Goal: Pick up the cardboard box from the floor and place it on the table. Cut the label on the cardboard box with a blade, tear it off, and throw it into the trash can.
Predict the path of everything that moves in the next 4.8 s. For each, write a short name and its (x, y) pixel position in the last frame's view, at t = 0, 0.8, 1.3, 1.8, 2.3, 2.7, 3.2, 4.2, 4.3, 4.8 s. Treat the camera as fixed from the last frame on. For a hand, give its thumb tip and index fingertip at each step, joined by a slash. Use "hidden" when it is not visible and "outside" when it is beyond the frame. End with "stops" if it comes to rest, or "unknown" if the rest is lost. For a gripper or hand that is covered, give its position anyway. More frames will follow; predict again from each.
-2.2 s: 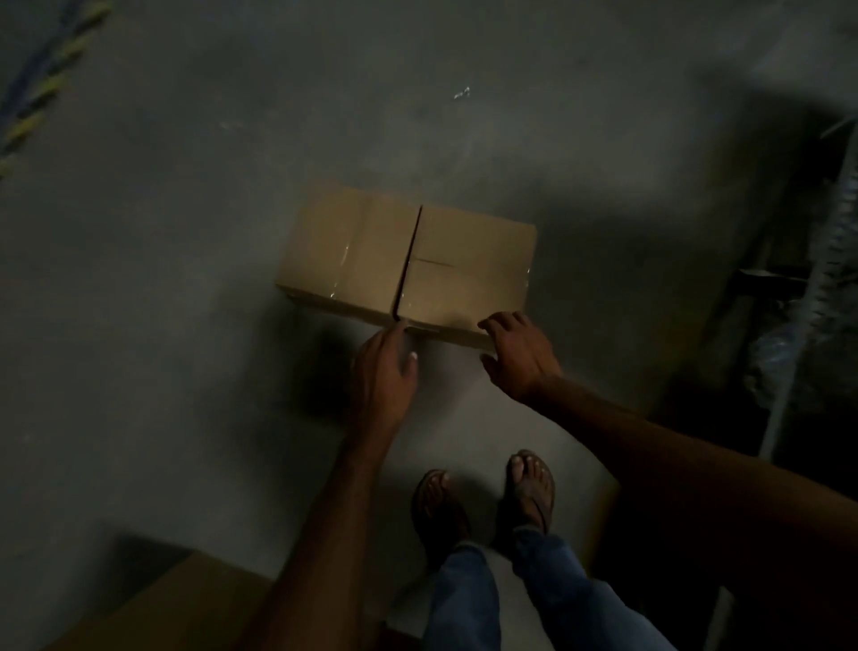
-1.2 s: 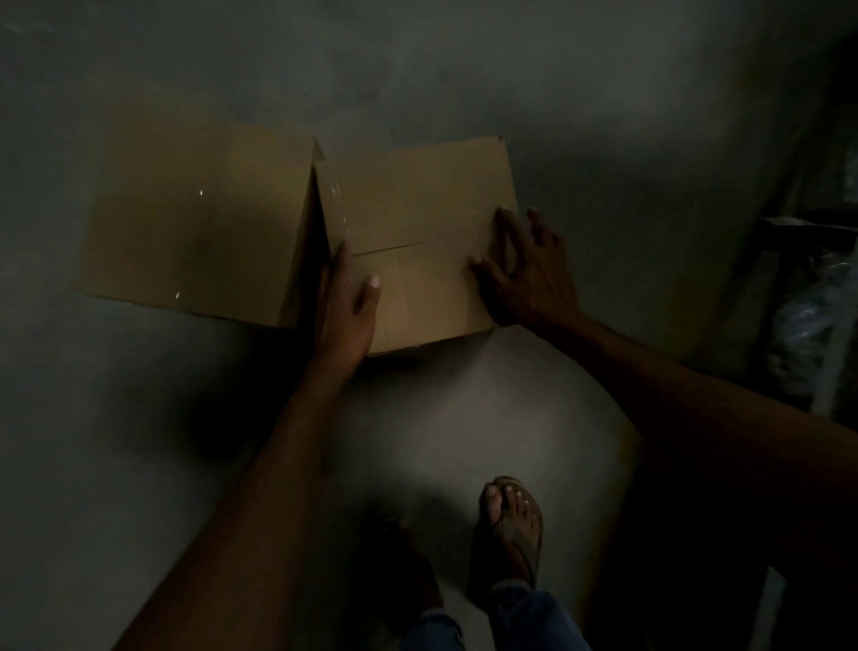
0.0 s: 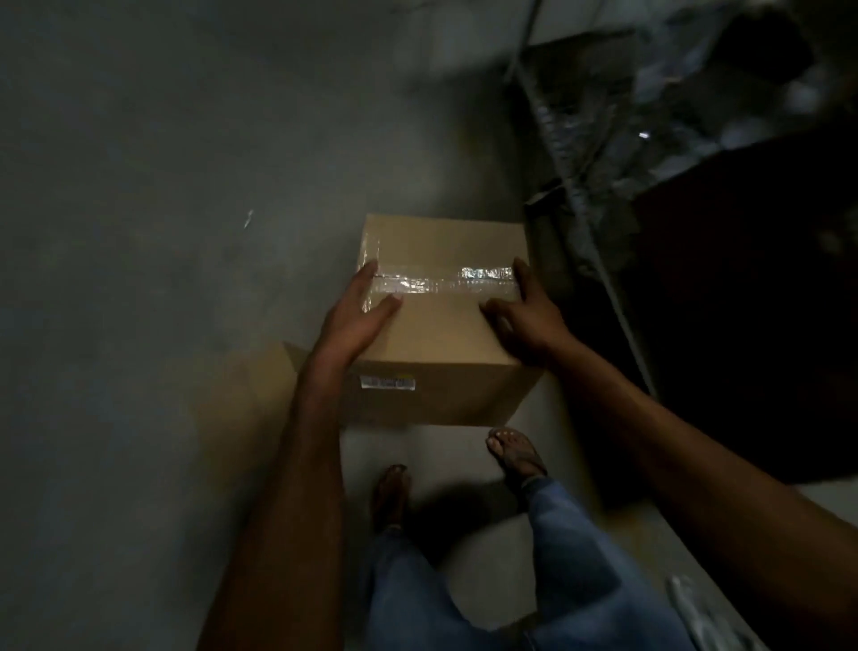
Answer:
taped cardboard box: (442, 315) outside outside hidden hidden hidden hidden outside outside hidden
white barcode label: (387, 383) outside outside outside hidden hidden outside outside outside outside
left hand: (402, 299)/(379, 262) outside outside unknown
right hand: (487, 306)/(522, 268) outside outside unknown

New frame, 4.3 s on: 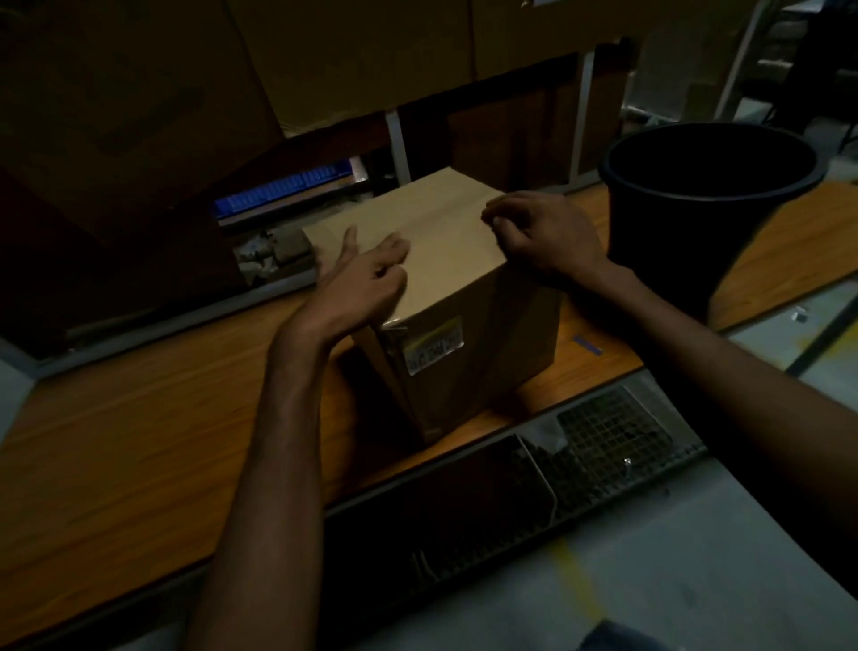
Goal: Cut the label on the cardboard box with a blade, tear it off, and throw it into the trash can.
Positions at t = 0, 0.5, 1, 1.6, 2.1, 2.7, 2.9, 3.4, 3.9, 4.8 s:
taped cardboard box: (440, 298) (477, 301) (477, 303) (458, 303) (461, 294) (473, 288) (473, 285) stops
small metal blade: (587, 346) (587, 346) (588, 356) (581, 335) (590, 279) (558, 354) (529, 384) (512, 380) (510, 379) (549, 379)
white barcode label: (433, 345) (460, 350) (461, 348) (460, 348) (490, 342) (524, 333) stops
left hand: (402, 264)/(408, 234) (442, 269)/(448, 241) (442, 266)/(448, 239) (438, 258)/(435, 236) (470, 265)/(475, 234) (491, 252)/(492, 224) stops
right hand: (495, 212)/(487, 213) (606, 311)/(601, 306) (583, 383)/(585, 358) (594, 338)/(595, 342) (611, 282)/(596, 278) (571, 369)/(569, 353) (536, 399)/(540, 380) (511, 400)/(523, 378) (509, 399)/(519, 384) (556, 392)/(549, 385)

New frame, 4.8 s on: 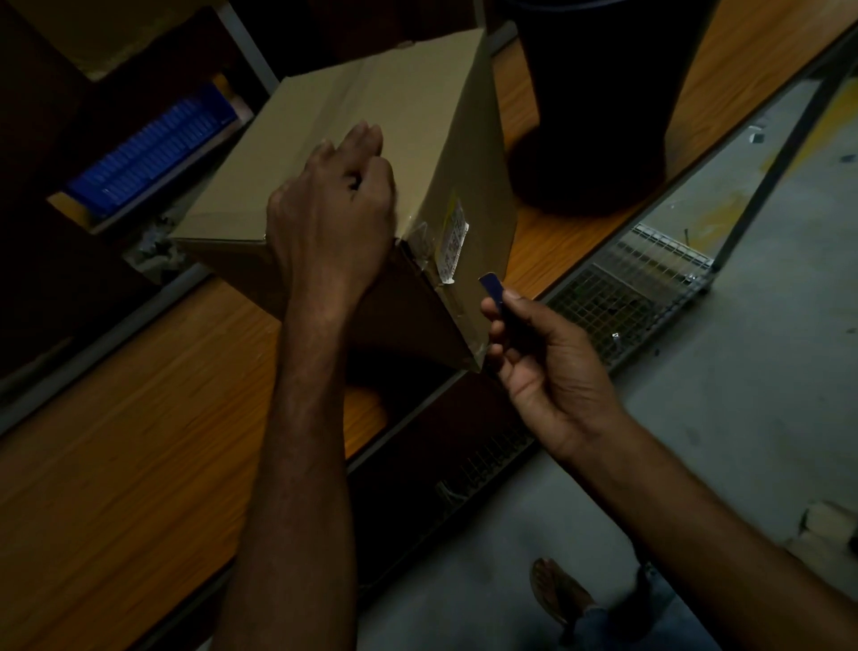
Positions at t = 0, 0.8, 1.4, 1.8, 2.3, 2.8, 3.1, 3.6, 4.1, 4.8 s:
small metal blade: (495, 290) (459, 315) (453, 296) (467, 291) (455, 307) (452, 286) (469, 271) (513, 242) (552, 228) (563, 233)
left hand: (370, 150)/(367, 114) (375, 138)/(377, 132) (373, 139)/(374, 121) (372, 139)/(374, 125) (373, 137)/(375, 126) (374, 139)/(374, 122) (374, 137)/(374, 124) (373, 147)/(373, 118) stops
right hand: (507, 303)/(497, 297) (474, 334)/(478, 313) (462, 315)/(470, 295) (475, 311)/(486, 287) (467, 322)/(472, 304) (459, 306)/(468, 284) (478, 289)/(487, 269) (527, 257)/(532, 248) (554, 233)/(557, 226) (451, 299)/(469, 261)

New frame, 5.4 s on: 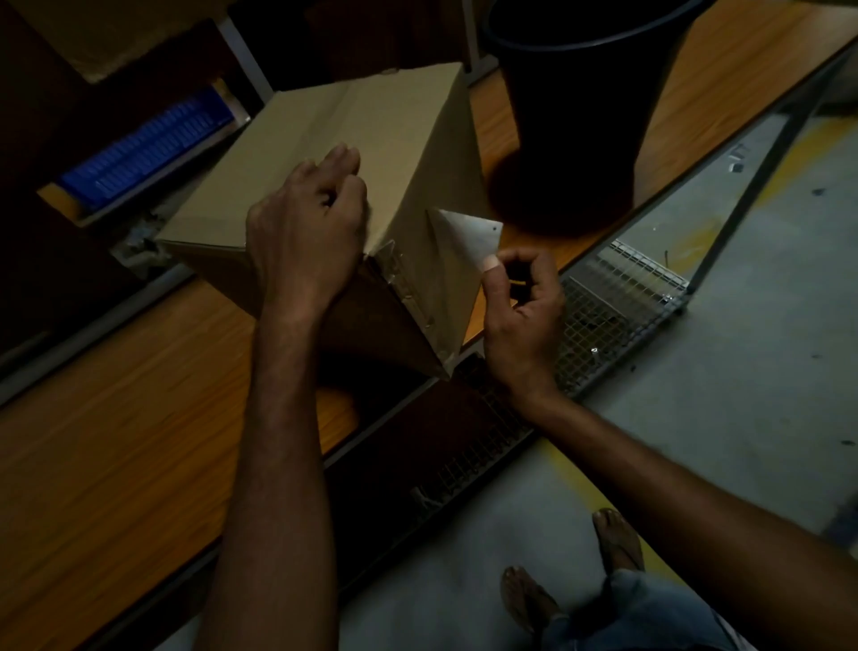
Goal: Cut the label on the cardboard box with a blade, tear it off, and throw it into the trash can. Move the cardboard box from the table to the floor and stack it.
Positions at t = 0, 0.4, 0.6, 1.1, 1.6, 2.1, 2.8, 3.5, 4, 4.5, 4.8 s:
white barcode label: (471, 236) (538, 112) outside (569, 11) hidden hidden hidden hidden hidden hidden hidden
left hand: (344, 169)/(345, 138) (353, 166)/(351, 140) (372, 153)/(362, 130) (374, 151)/(361, 126) (367, 157)/(360, 126) (359, 170)/(357, 134) (360, 173)/(362, 137) (361, 166)/(366, 150) (360, 169)/(364, 138) (361, 169)/(364, 144) (360, 172)/(365, 154)
right hand: (493, 262)/(494, 266) (574, 139)/(572, 139) outside outside (535, 128)/(522, 101) (424, 283)/(429, 227) (426, 279)/(430, 228) (437, 280)/(449, 240) (426, 261)/(435, 213) (423, 259)/(431, 210) (424, 292)/(429, 241)

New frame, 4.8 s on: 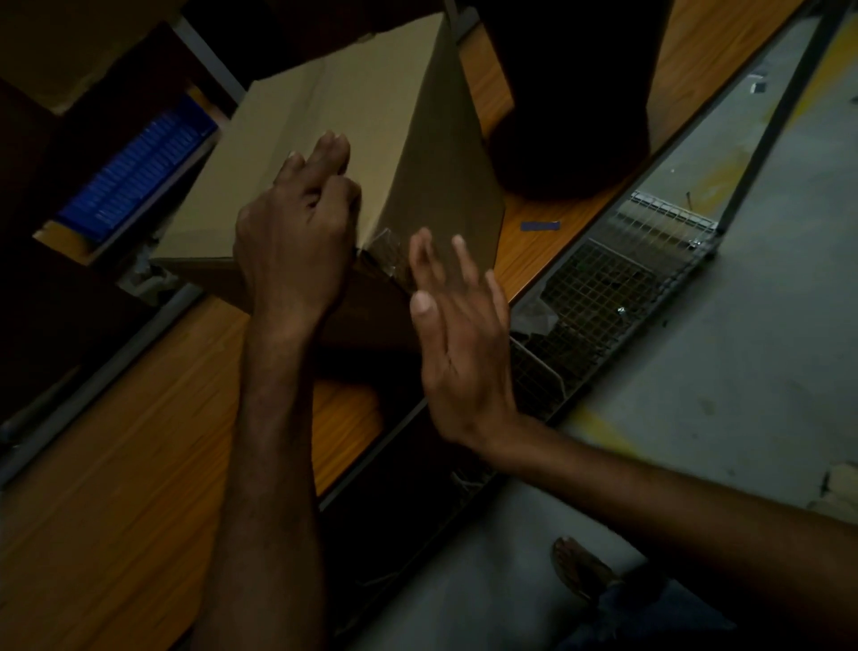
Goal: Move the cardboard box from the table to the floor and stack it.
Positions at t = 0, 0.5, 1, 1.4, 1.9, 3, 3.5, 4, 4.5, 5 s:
taped cardboard box: (349, 191) (349, 191) (349, 191) (349, 191) (349, 191) (360, 214) (198, 372) outside outside outside
left hand: (336, 168)/(341, 145) (335, 165)/(338, 132) (335, 165)/(340, 134) (335, 165)/(336, 131) (334, 172)/(333, 133) (246, 231)/(207, 222) unknown
right hand: (427, 289)/(424, 231) (430, 247)/(438, 197) (410, 261)/(413, 203) (438, 282)/(443, 233) (445, 294)/(425, 251) (317, 119)/(285, 91) unknown

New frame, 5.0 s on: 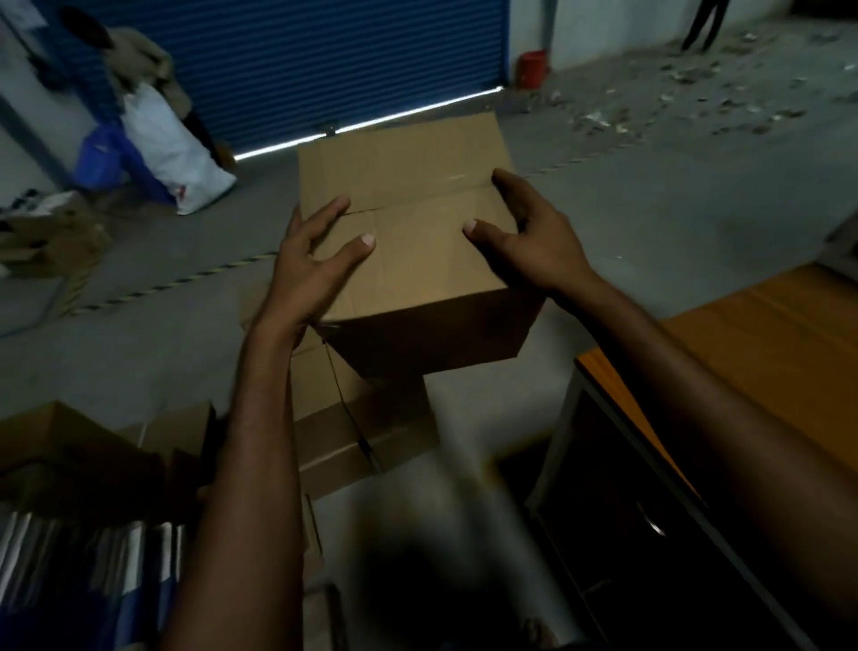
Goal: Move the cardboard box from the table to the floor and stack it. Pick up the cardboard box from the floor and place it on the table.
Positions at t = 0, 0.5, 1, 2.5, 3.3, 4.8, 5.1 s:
taped cardboard box: (416, 244) (404, 217) (428, 194) (412, 315) (394, 314) stops
taped cardboard box: hidden hidden hidden (504, 269) (504, 269) (504, 269) (527, 271)
left hand: (371, 237)/(351, 195) (372, 191)/(362, 171) (403, 163)/(397, 151) (406, 309)/(401, 303) (414, 299)/(411, 293) (510, 260)/(507, 253) (514, 258)/(507, 251)
right hand: (468, 222)/(499, 170) (427, 182)/(449, 158) (445, 155)/(461, 140) (430, 298)/(430, 290) (439, 283)/(437, 280) (529, 268)/(535, 262) (536, 260)/(550, 258)

